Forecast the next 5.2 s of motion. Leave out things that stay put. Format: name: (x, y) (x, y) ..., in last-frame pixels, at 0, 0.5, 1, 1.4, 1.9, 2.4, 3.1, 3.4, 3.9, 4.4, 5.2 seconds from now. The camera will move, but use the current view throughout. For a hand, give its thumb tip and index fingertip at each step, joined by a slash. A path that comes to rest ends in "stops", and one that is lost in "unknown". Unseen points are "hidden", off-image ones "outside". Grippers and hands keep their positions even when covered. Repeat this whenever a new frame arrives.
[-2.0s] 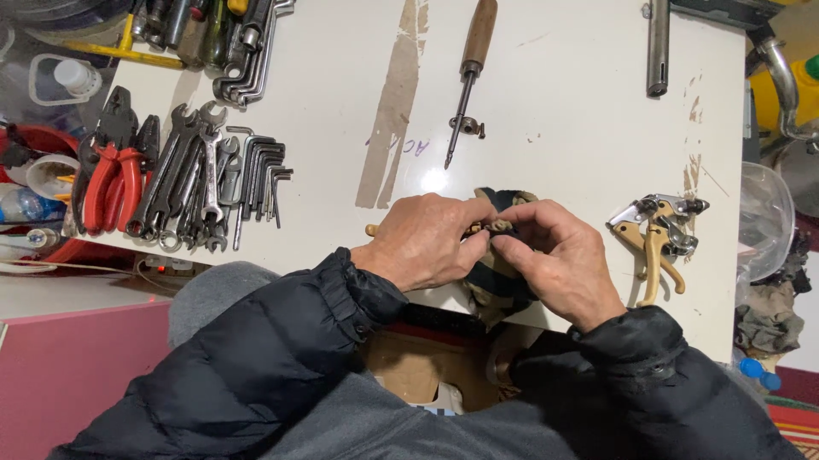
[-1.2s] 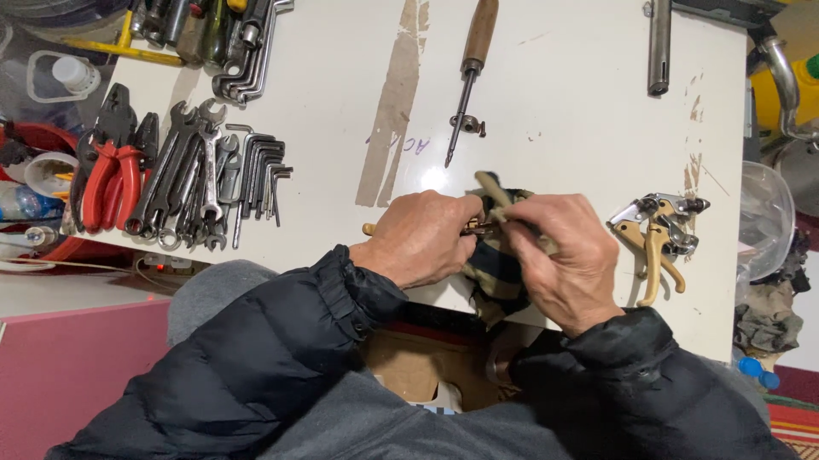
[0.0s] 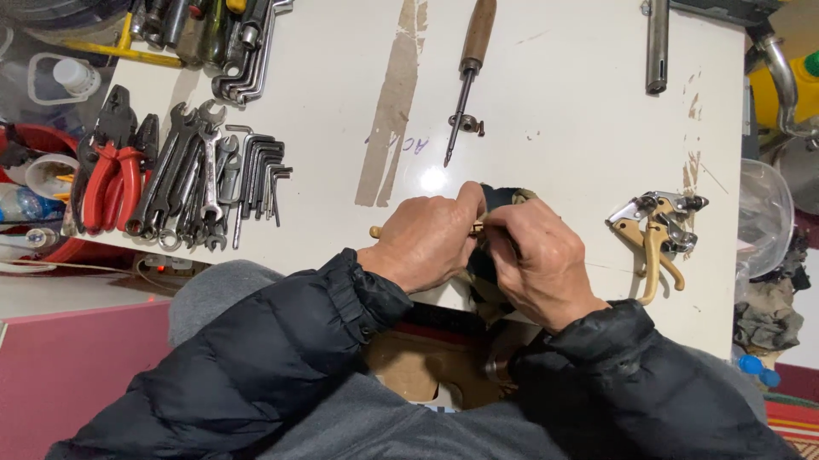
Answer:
black and tan cloth: (485, 264) (489, 266) (491, 268) (492, 268) (493, 269) (497, 268) (492, 267) (493, 271) (493, 270) (499, 266) (503, 262)
left hand: (469, 237)/(468, 216) (469, 240)/(481, 211) (467, 238)/(483, 214) (467, 238)/(470, 218) (466, 243)/(466, 225) (475, 250)/(476, 229) (470, 243)/(470, 224) (473, 250)/(471, 233) (474, 250)/(474, 226) (473, 252)/(471, 229) (476, 240)/(476, 222)
right hand: (494, 229)/(484, 224) (494, 228)/(491, 217) (488, 235)/(485, 230) (490, 233)/(488, 225) (497, 242)/(482, 243) (510, 242)/(498, 246) (504, 234)/(488, 243) (509, 243)/(496, 251) (506, 241)/(489, 250) (519, 242)/(505, 248) (530, 231)/(512, 231)

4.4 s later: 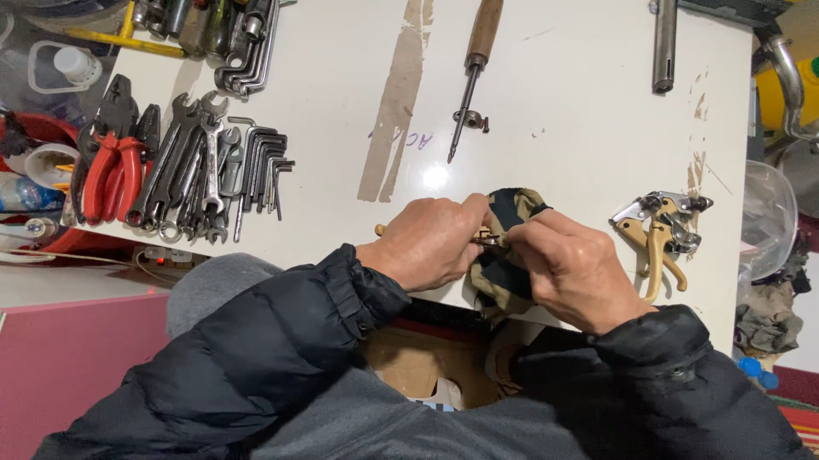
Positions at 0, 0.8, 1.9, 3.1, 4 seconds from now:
gold brake lever: (484, 236) (486, 231) (481, 212) (489, 214) (438, 220)
black and tan cloth: (503, 262) (508, 259) (515, 246) (491, 254) (491, 254)
left hand: (475, 248)/(474, 226) (479, 236)/(479, 218) (488, 230)/(486, 200) (488, 157)/(498, 191) (458, 178)/(457, 200)
right hand: (523, 238)/(508, 245) (533, 228)/(515, 228) (532, 196)/(534, 170) (504, 225)/(501, 185) (480, 228)/(479, 187)

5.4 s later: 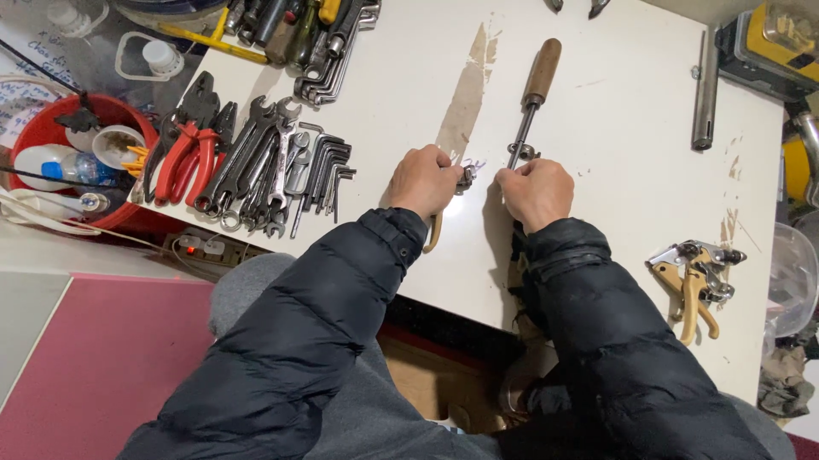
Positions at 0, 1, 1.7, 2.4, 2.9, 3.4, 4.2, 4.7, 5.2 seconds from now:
gold brake lever: (438, 215) (440, 218) (439, 219) (441, 219) (446, 206) (452, 190) stops
black and tan cloth: (518, 275) (518, 275) (518, 275) (518, 275) (518, 275) (518, 275) (566, 270) (561, 275) (560, 280)
wooden-handled screwdriver: (531, 106) (558, 109) stops
small metal clamp bracket: (523, 151) (523, 151) (523, 151) (519, 150) (537, 162) (549, 191) (564, 200) (569, 215) (569, 221)
left hand: (459, 167)/(446, 165) (455, 173)/(447, 170) (456, 173)/(448, 170) (457, 171)/(447, 170) (513, 154)/(508, 158) (538, 187)/(543, 194) (555, 196)/(546, 210) (556, 215)/(550, 224) (555, 223)/(550, 229)
right hand: (505, 176)/(513, 185) (567, 181)/(577, 186) (542, 165)/(557, 153) (525, 155)/(533, 146) (553, 174)/(551, 160) (554, 220)/(575, 193) (581, 218)/(577, 206) (569, 226)/(569, 218) (564, 234)/(565, 228)

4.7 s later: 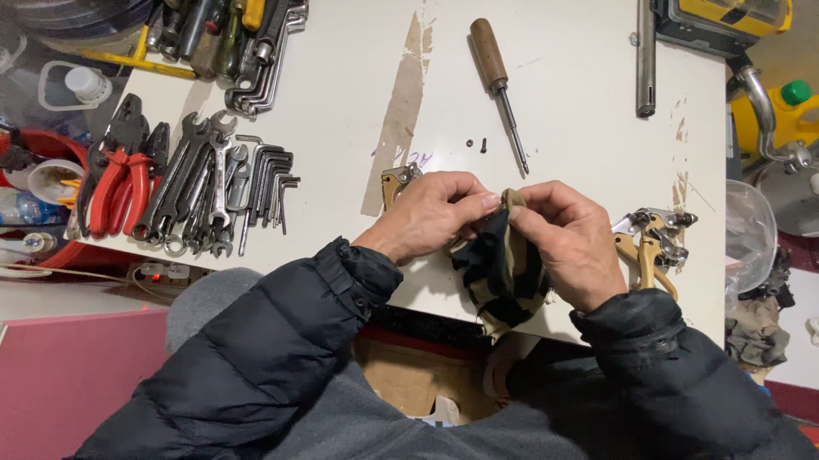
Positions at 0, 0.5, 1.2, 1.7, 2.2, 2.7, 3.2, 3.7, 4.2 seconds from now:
right hand: (510, 211)/(509, 202) (508, 219)/(509, 212) (506, 211)/(511, 208) (510, 214)/(514, 210) (505, 218)/(508, 215) (508, 211)/(508, 208) (503, 226)/(501, 222) (502, 219)/(505, 217) (509, 217)/(509, 214)

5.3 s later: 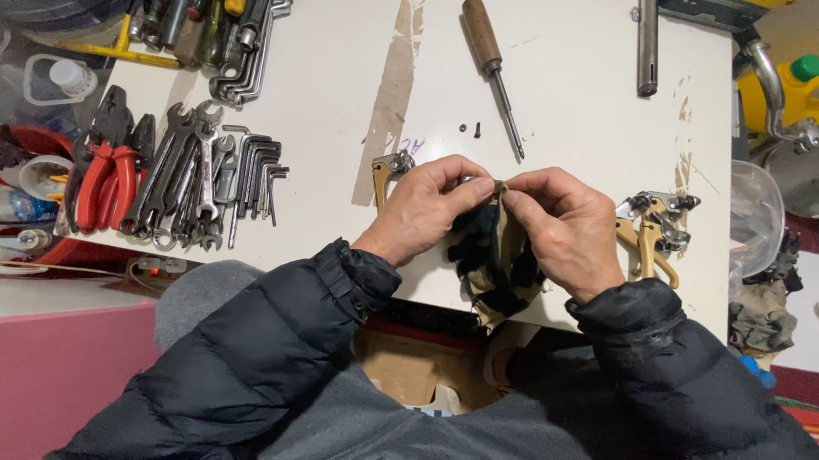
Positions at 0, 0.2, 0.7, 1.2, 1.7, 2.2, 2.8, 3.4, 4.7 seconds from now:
small metal clamp bracket: (498, 187) (499, 186) (498, 196) (499, 198) (501, 196) (500, 193) (510, 193) (516, 196) (515, 177)
left hand: (490, 183)/(492, 179) (496, 181)/(499, 185) (493, 198)/(494, 200) (495, 198)/(496, 199) (490, 193)/(492, 195) (500, 179)/(503, 188) (505, 187)/(505, 196) (508, 197)/(508, 202) (511, 167)/(512, 172)
right hand: (507, 193)/(505, 184) (508, 192)/(505, 177) (509, 203)/(504, 194) (500, 206)/(508, 197) (509, 200)/(514, 188) (497, 220)/(503, 210) (516, 199)/(515, 187) (520, 199)/(519, 188) (519, 181)/(524, 167)

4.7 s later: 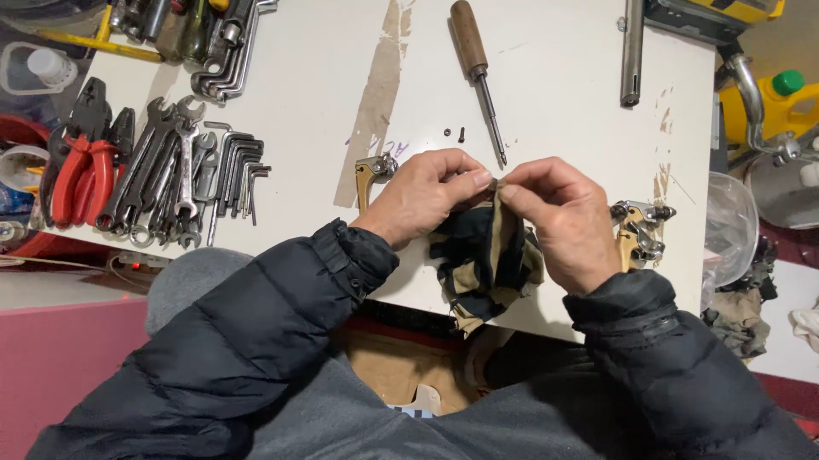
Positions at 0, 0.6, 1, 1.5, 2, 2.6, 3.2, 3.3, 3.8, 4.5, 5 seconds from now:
small metal clamp bracket: (494, 184) (489, 193) (469, 188) (463, 179) (467, 179) (467, 184) (459, 176) stops
left hand: (490, 174)/(492, 179) (485, 192)/(486, 191) (486, 195)/(488, 190) (482, 182)/(484, 182) (487, 186)/(483, 181) (490, 186)/(482, 191) (483, 176)/(479, 184) stops
right hand: (498, 189)/(503, 174) (489, 201)/(491, 189) (491, 196)/(495, 186) (494, 195)/(493, 189) (489, 204)/(487, 194) (499, 191)/(507, 174) (486, 195)/(485, 185) (484, 200)/(485, 192) (487, 198)/(487, 190) (482, 206)/(481, 194) (484, 199)/(486, 188)

